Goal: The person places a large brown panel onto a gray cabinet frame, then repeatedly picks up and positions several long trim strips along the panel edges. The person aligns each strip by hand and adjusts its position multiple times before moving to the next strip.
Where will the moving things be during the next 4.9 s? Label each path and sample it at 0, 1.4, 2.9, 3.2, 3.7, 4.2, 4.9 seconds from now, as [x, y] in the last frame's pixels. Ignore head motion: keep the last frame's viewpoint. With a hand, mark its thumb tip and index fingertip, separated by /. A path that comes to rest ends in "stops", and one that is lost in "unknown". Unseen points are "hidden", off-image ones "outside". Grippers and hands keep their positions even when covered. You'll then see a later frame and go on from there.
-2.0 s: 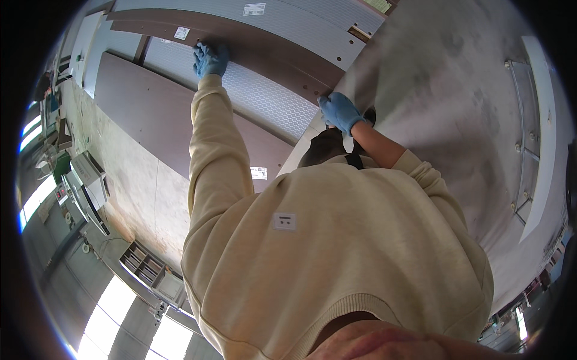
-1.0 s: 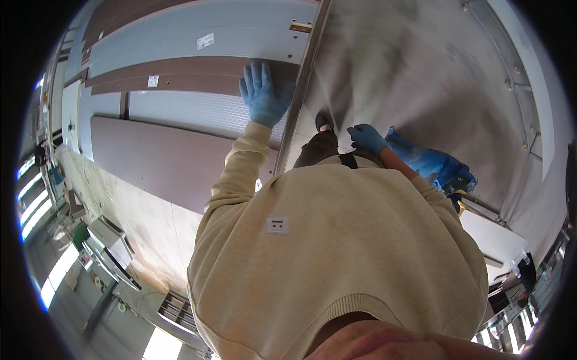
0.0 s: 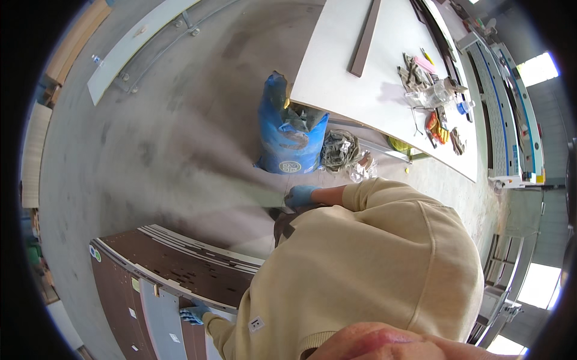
long brown trim strip: [369, 31] [384, 48] outside outside outside stops
left hand: [192, 297]/[179, 310] [308, 102]/[300, 96] [206, 318]/[204, 315] [218, 348]/[218, 344] [219, 355]/[223, 358] [216, 354]/outside [217, 354]/outside
right hand: [288, 202]/[294, 203] [369, 160]/[363, 159] [235, 230]/[232, 220] [227, 291]/[225, 280] [227, 291]/[234, 287] [221, 299]/[229, 296] [231, 299]/[231, 294]

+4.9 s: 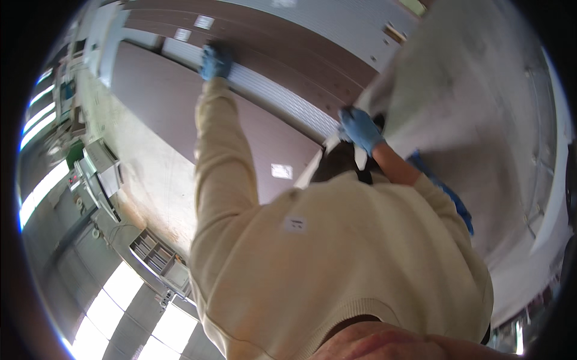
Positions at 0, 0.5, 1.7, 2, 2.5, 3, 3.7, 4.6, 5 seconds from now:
long brown trim strip: hidden hidden [447, 315] [446, 318] [428, 316] [423, 320] [480, 237] [211, 86] [218, 79]
left hand: [227, 47]/[209, 46] [229, 45]/[209, 44] [407, 193]/[422, 182] [419, 223]/[431, 215] [431, 276]/[434, 270] [409, 297]/[406, 293] [463, 231]/[466, 225] [245, 74]/[252, 74] [246, 75]/[221, 64]
right hand: [336, 121]/[340, 121] [342, 107]/[342, 119] [437, 264]/[437, 272] [433, 281]/[428, 288] [389, 274]/[388, 278] [369, 281]/[371, 292] [413, 255]/[429, 252] [333, 148]/[346, 124] [347, 142]/[348, 145]

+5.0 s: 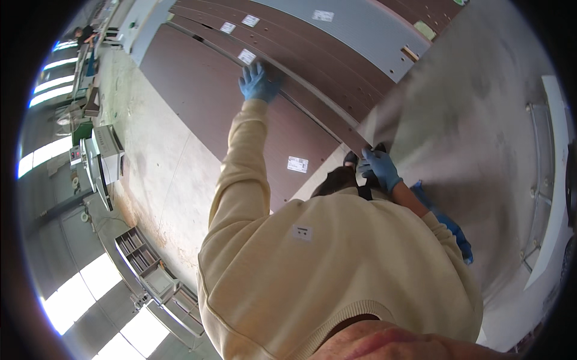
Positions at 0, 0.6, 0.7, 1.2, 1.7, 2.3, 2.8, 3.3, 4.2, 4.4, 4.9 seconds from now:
long brown trim strip: [260, 66] [254, 57] [254, 57] [250, 54] [247, 51] [250, 48] stops
left hand: [279, 75]/[258, 60] [270, 62]/[249, 50] stops
right hand: [361, 148]/[361, 154] [347, 133]/[346, 138] [345, 131]/[345, 138] [349, 129]/[349, 141] [350, 126]/[357, 135] [339, 149]/[350, 156] [370, 179]/[372, 183] [368, 257]/[365, 256] [337, 266]/[337, 267] [354, 264]/[353, 266] [346, 250]/[349, 249]

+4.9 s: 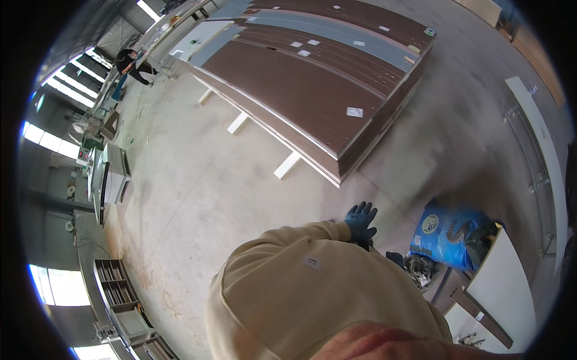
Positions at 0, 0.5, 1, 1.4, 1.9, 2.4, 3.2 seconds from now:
long brown trim strip: [481, 318] [481, 318] [481, 318] [481, 318] [481, 318] [490, 309] [523, 209]
left hand: [373, 232]/[375, 209] [354, 217]/[357, 196] [389, 209]/[393, 190] [429, 198]/[435, 183] [467, 160]/[471, 155] [499, 234]/[495, 236] [520, 210]/[520, 213]
right hand: [382, 259]/[385, 257] [375, 252]/[377, 253] [395, 247]/[394, 250] [427, 228]/[426, 234] [487, 223]/[490, 233] [468, 274]/[461, 289] [486, 223]/[495, 236]

